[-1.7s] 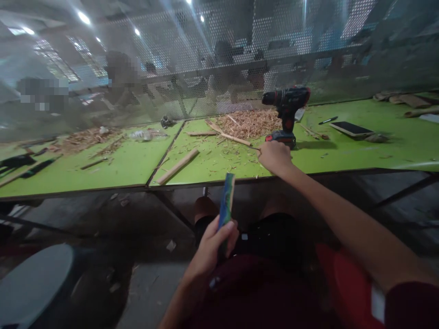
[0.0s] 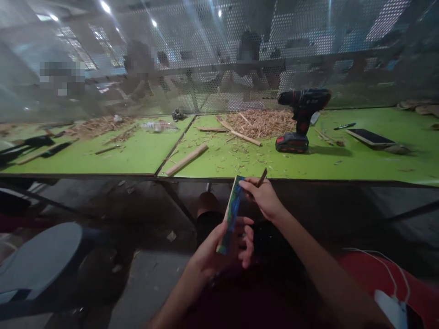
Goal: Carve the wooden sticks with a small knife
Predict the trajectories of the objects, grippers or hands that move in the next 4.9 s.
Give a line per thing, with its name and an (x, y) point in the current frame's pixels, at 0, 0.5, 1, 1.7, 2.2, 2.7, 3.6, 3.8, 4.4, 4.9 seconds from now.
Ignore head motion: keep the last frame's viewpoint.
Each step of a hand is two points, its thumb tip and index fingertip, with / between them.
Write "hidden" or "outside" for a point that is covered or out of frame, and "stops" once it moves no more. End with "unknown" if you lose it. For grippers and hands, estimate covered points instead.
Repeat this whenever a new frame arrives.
flat wooden stick with blue-green face: (230, 215) (227, 204) (228, 199) (237, 202) (231, 198) (237, 201) (230, 192) (228, 192) (226, 191) (234, 194)
small carving knife: (259, 183) (242, 201) (237, 201) (240, 197) (241, 195) (243, 187) (247, 173) (242, 187) (241, 186) (264, 156)
left hand: (230, 217)/(249, 222) (248, 221)/(236, 219) (246, 212)/(234, 215) (254, 213)/(244, 217) (255, 215)/(235, 213) (260, 221)/(239, 221) (253, 204)/(233, 209) (252, 204)/(232, 209) (248, 197)/(231, 204) (258, 210)/(241, 219)
right hand: (239, 181)/(245, 191) (237, 192)/(239, 198) (239, 193)/(239, 197) unknown

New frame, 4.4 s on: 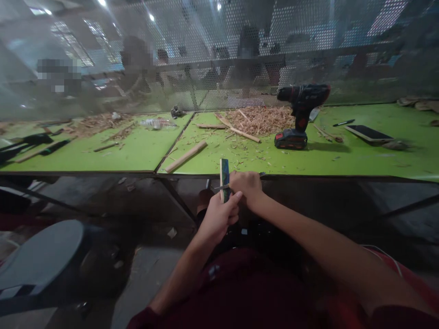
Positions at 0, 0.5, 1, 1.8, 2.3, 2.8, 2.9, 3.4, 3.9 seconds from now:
flat wooden stick with blue-green face: (225, 186) (233, 189) (225, 191) (221, 175) (214, 170) (223, 181) (224, 179) (229, 176) (216, 138)
small carving knife: (240, 182) (262, 153) (264, 150) (231, 176) (225, 167) (266, 130) (267, 139) (256, 166) (264, 126)
left hand: (247, 192)/(230, 199) (256, 204)/(239, 213) (239, 194)/(238, 187) (235, 177)/(225, 192) (227, 172)/(219, 185) (239, 187)/(228, 203) (238, 184)/(227, 201) (238, 183)/(229, 199) (226, 142)/(217, 154)
right hand: (236, 178)/(234, 180) (255, 153)/(255, 157) (256, 148)/(260, 157) (231, 163)/(235, 171) (227, 158)/(228, 163) (257, 132)/(263, 132) (255, 138)/(261, 140) (246, 169)/(254, 179) (252, 133)/(264, 137)

